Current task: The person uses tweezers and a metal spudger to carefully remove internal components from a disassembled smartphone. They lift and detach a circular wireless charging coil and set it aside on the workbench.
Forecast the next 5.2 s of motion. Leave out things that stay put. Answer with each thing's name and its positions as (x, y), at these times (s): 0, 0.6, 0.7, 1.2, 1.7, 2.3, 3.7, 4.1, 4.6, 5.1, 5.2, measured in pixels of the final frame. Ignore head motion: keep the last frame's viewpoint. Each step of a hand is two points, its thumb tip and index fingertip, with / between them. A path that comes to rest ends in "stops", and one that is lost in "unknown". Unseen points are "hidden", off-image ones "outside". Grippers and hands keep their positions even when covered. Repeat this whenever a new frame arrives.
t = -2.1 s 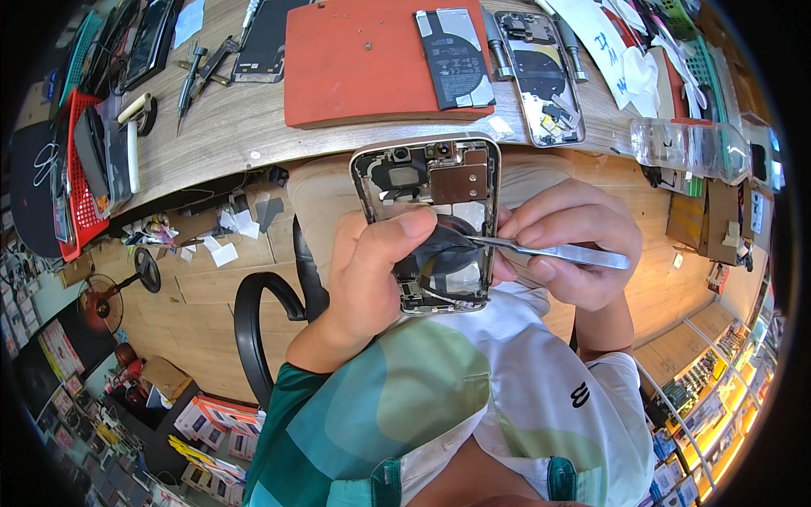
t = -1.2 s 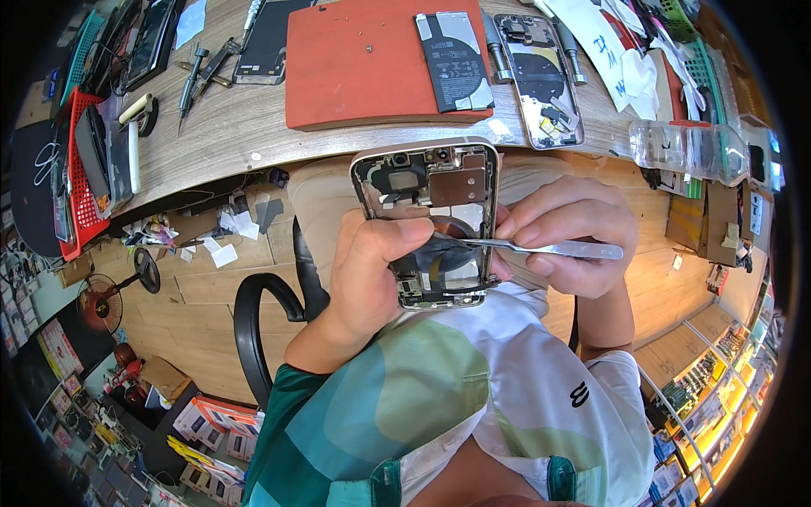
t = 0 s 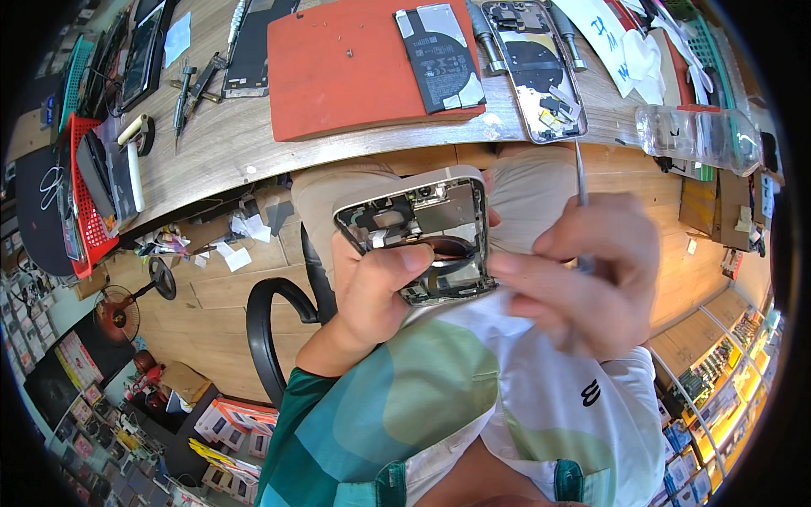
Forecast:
opened smartphone housing: (422, 237) (430, 235) (431, 237) (431, 237) (439, 236) (443, 235) (446, 246) (444, 240) stops
metal tweezers: (583, 222) (526, 246) (527, 244) (525, 230) (505, 238) (506, 239) (511, 247) (512, 243) stops
circular copper wireless charging coil: (444, 255) (429, 260) (430, 262) (430, 259) (432, 259) (433, 259) (437, 278) (436, 279) (431, 288) (435, 285) (437, 284)
left hand: (409, 257)/(461, 184) (378, 236)/(454, 194) (373, 236)/(454, 201) (377, 227)/(458, 200) (411, 223)/(462, 209) (431, 221)/(458, 218) (420, 241)/(473, 243) (414, 236)/(469, 236) (408, 226)/(450, 227) (380, 213)/(450, 219) (380, 213)/(449, 219)
right hand: (504, 316)/(503, 267) (450, 268)/(459, 238) (450, 272)/(460, 239) (448, 274)/(461, 240) (441, 263)/(450, 234) (439, 271)/(454, 240) (441, 291)/(452, 257) (439, 296)/(450, 262) (444, 314)/(451, 273) (447, 311)/(459, 265) (447, 312)/(462, 265)

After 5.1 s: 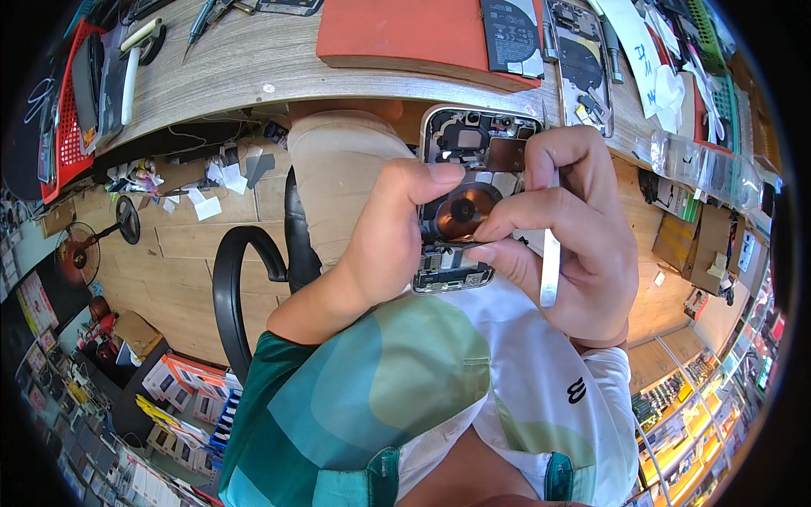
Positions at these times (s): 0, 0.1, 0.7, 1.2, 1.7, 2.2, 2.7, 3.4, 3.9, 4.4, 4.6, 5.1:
opened smartphone housing: (469, 196) (470, 196) (469, 193) (475, 194) (468, 186) (456, 169) (466, 162) (475, 158) (477, 172) (479, 178) (478, 180) (480, 185)
metal tweezers: (553, 215) (555, 214) (568, 216) (589, 208) (593, 184) (621, 215) (609, 224) (615, 193) (615, 195) (619, 190) stops
circular copper wireless charging coil: (461, 243) (463, 243) (488, 248) (521, 239) (528, 230) (517, 204) (548, 162) (550, 146) (544, 147) (539, 143) stops
left hand: (414, 157)/(485, 180) (414, 157)/(483, 180) (405, 149)/(476, 153) (436, 166)/(521, 173) (497, 211)/(518, 179) (499, 200)/(516, 169) (470, 186)/(517, 139) (456, 182)/(520, 129) (510, 309)/(466, 72) (505, 320)/(472, 77) (499, 313)/(472, 79) (510, 303)/(481, 80)
right hand: (470, 274)/(491, 226) (470, 275)/(494, 227) (501, 285)/(517, 232) (548, 266)/(543, 211) (558, 227)/(559, 182) (530, 281)/(577, 193) (545, 193)/(575, 186) (561, 176)/(576, 169) (557, 177)/(575, 168) (561, 164)/(581, 153) (560, 160)/(580, 148) (564, 153)/(582, 141)

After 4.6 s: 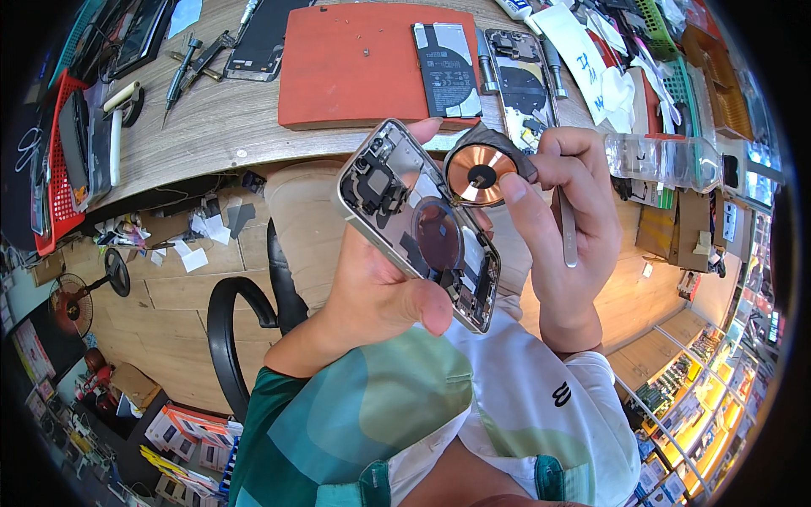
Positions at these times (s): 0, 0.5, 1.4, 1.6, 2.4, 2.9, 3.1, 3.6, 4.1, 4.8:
opened smartphone housing: (423, 223) (425, 228) (424, 224) (424, 222) (431, 232) (428, 230) (429, 232) (430, 233) (422, 229) (314, 175)
metal tweezers: (565, 202) (567, 200) (537, 217) (530, 220) (536, 216) (535, 213) (536, 216) (542, 224) (546, 198) (511, 91)
circular copper wireless charging coil: (482, 174) (479, 174) (478, 202) (476, 205) (486, 197) (485, 196) (486, 198) (494, 194) (492, 162) (370, 55)
left hand: (441, 335)/(418, 125) (450, 326)/(426, 126) (465, 335)/(419, 131) (463, 331)/(422, 134) (460, 347)/(432, 132) (451, 350)/(435, 138) (453, 347)/(433, 137) (462, 344)/(432, 138) (439, 342)/(419, 130) (297, 338)/(288, 67)
right hand: (504, 189)/(522, 174) (506, 182)/(522, 168) (471, 221)/(492, 197) (469, 222)/(489, 199) (476, 219)/(497, 198) (478, 218)/(499, 197) (479, 217)/(501, 197) (482, 215)/(509, 192) (478, 204)/(506, 176) (468, 118)/(484, 90)

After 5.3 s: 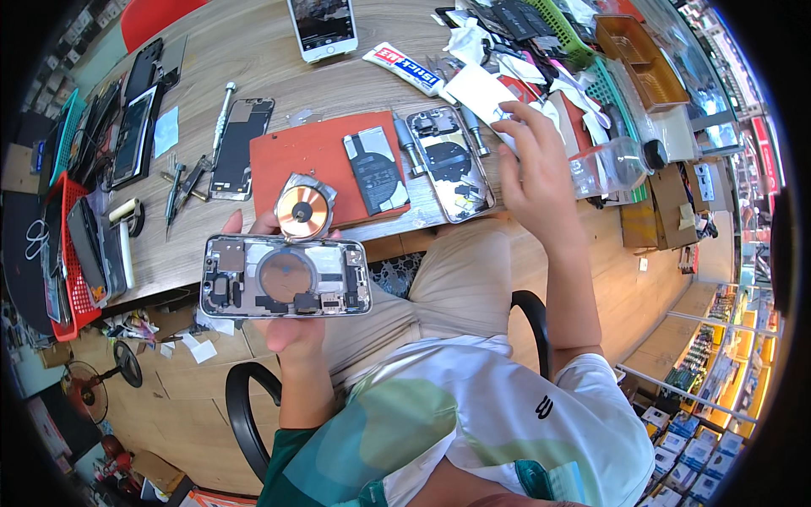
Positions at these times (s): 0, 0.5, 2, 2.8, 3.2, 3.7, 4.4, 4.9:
opened smartphone housing: (286, 276) (293, 272) (310, 268) (303, 269) (299, 272) stops
metal tweezers: (506, 136) (502, 119) hidden hidden hidden hidden hidden hidden
gray-handled metal blade tool: (470, 123) (470, 123) (473, 113) (382, 260) (331, 250) (332, 249) (320, 257) (319, 263)
left hand: (265, 354)/(232, 213) (263, 348)/(237, 209) (374, 318)/(254, 219) (368, 317)/(249, 225) (355, 298)/(255, 227) (367, 303)/(256, 226) (336, 321)/(259, 222) (338, 304)/(268, 220)
right hand: (508, 150)/(503, 129) (499, 132)/(500, 122) (482, 124)/(488, 114) (426, 258)/(411, 222) (356, 261)/(343, 232) (360, 264)/(344, 233) (350, 265)/(325, 238) (350, 283)/(320, 237)

